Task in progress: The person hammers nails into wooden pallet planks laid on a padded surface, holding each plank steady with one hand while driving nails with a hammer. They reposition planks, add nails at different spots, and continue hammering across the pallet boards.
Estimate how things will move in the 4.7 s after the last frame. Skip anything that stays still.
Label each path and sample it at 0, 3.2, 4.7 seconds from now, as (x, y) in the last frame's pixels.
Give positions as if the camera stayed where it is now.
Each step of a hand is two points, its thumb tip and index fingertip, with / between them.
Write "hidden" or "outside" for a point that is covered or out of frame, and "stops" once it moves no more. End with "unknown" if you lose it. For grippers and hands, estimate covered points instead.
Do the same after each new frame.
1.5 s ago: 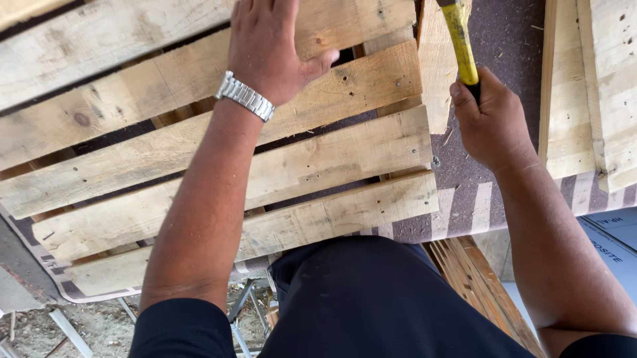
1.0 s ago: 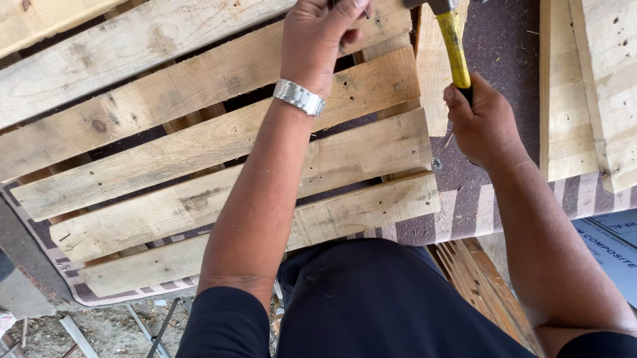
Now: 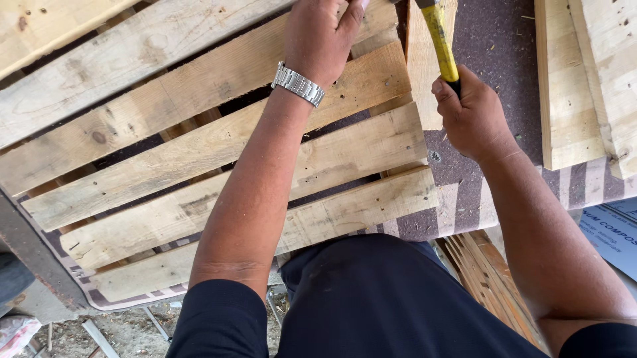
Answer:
yellow-handled claw hammer: (442, 48) (468, 63) (450, 48)
left hand: outside/(350, 19) (339, 54)/outside (341, 55)/outside
right hand: (436, 81)/(441, 96) (461, 80)/(455, 94) (457, 86)/(459, 93)

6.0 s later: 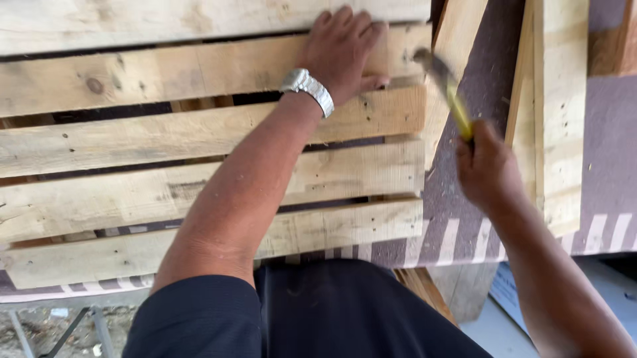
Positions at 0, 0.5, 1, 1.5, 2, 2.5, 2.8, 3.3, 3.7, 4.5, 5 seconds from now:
yellow-handled claw hammer: (457, 107) (563, 110) (455, 100) (454, 107) (453, 100) (470, 62) (474, 53) (486, 45) (471, 63) (473, 58) (465, 90)
bunch of nails: hidden hidden hidden hidden (388, 79) (407, 86) (398, 79) hidden hidden hidden hidden
single steel nail: hidden hidden hidden hidden hidden (425, 84) (432, 86) (424, 34) outside (413, 1) (416, 1)
left hand: (384, 84)/(380, 24) (383, 87)/(380, 25) (380, 91)/(375, 29) (381, 63)/(382, 6) (392, 90)/(399, 56) (417, 90)/(425, 77) (420, 83)/(421, 80) (410, 13)/(410, 10) (413, 2)/outside (408, 7)/outside (363, 34)/outside
right hand: (496, 150)/(497, 148) (497, 138)/(495, 138) (469, 129)/(476, 128) (455, 139)/(457, 143) (429, 136)/(432, 136) (422, 104)/(437, 96) (430, 93)/(446, 81) (462, 68)/(463, 72) (466, 86)/(467, 87) (469, 87)/(475, 96) (465, 102)/(445, 112)

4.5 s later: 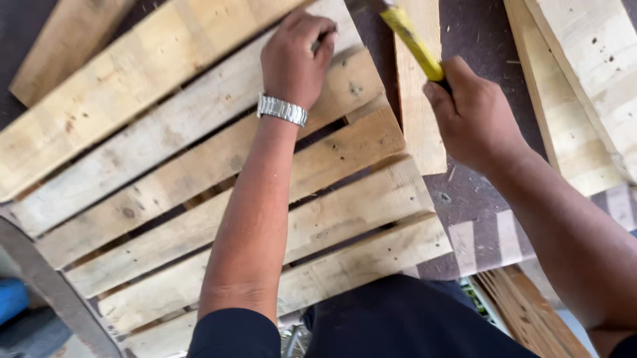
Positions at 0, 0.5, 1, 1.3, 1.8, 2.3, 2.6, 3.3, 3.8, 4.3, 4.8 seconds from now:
yellow-handled claw hammer: (423, 56) (437, 84) (413, 81) (415, 76) (413, 76) (417, 71) (411, 73) (410, 71) (411, 73) (431, 52) (430, 58)
left hand: (337, 36)/(329, 29) (311, 74)/(292, 15) (312, 71)/(295, 16) (311, 70)/(292, 17) (308, 74)/(293, 18) (306, 74)/(289, 16) (305, 76)/(289, 18) (303, 76)/(287, 19) (308, 58)/(291, 17) (297, 39)/(287, 37) (317, 47)/(291, 36)
right hand: (431, 87)/(444, 92) (441, 98)/(425, 114) (417, 93)/(405, 111) (420, 90)/(406, 109) (420, 89)/(406, 109) (422, 89)/(409, 108) (416, 91)/(408, 112) (414, 90)/(408, 109) (414, 91)/(409, 108) (439, 87)/(436, 52) (440, 100)/(438, 92)

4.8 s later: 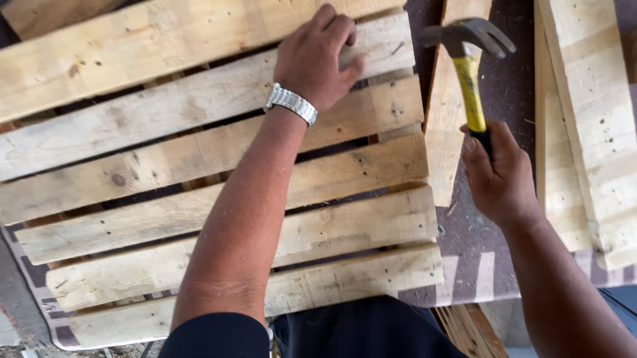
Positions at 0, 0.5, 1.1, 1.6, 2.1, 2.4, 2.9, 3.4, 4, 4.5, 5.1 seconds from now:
yellow-handled claw hammer: (473, 101) (457, 95) (446, 101) (438, 105) (475, 102) (447, 223) (307, 278) (180, 322) (119, 300) outside outside
left hand: (367, 62)/(345, 44) (353, 49)/(350, 41) (354, 51)/(350, 43) (352, 53)/(350, 41) (354, 47)/(348, 35) (264, 179)/(266, 167) (89, 330)/(78, 318) (82, 326)/(87, 323) (97, 273)/(98, 248) (105, 280)/(133, 251) (111, 283)/(139, 239)
right hand: (474, 143)/(471, 134) (487, 136)/(485, 139) (545, 151)/(529, 154) (473, 129)/(473, 134) (474, 153)/(479, 160) (446, 253)/(450, 254) (315, 310)/(326, 304) (190, 352)/(199, 339) (129, 331)/(140, 321) outside outside

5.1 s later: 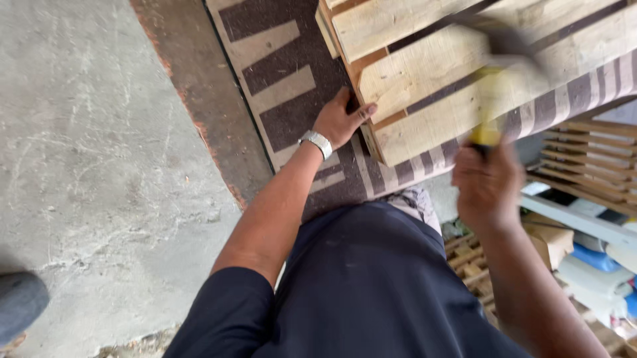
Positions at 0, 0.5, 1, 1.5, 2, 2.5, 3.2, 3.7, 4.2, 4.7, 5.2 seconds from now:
yellow-handled claw hammer: (488, 109) (433, 125) (418, 133) (416, 133) (415, 128) (415, 128) (414, 130) (425, 76) (432, 58) (410, 68) (429, 67)
bunch of nails: hidden hidden hidden hidden (314, 105) (323, 60) hidden hidden hidden hidden hidden
left hand: (378, 108)/(354, 90) (376, 111)/(356, 97) (345, 50)/(335, 69) (328, 52)/(321, 61) (313, 99)/(317, 88) (332, 66)/(333, 52) (365, 19)/(365, 14) (364, 22)/(366, 17) (365, 22)/(365, 17) (363, 22)/(364, 13) (341, 52)/(329, 63)
right hand: (485, 143)/(466, 149) (432, 151)/(438, 150) (417, 161)/(425, 164) (415, 162)/(420, 172) (414, 156)/(414, 164) (415, 157)/(417, 165) (413, 159)/(418, 170) (429, 110)/(430, 111) (432, 91)/(437, 95) (418, 99)/(426, 99) (429, 101)/(440, 105)

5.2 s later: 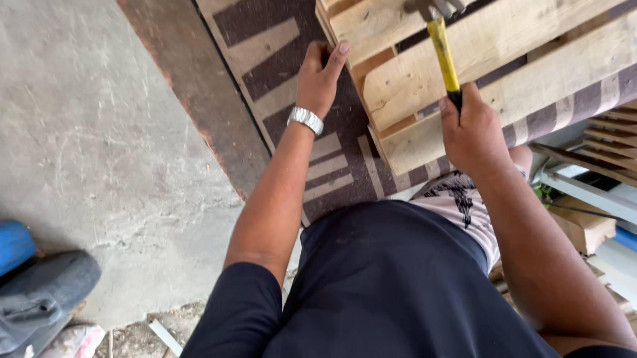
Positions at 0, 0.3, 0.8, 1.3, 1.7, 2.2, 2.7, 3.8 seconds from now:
yellow-handled claw hammer: (445, 60) (456, 53) (443, 65) (443, 64) (515, 60) (457, 65) (434, 32) (434, 56)
left hand: (345, 47)/(334, 56) (352, 49)/(339, 60) (351, 50)/(338, 56) (352, 48)/(337, 55) (355, 44)/(342, 56) (357, 43)/(342, 55) (354, 46)/(340, 54) (351, 43)/(335, 44)

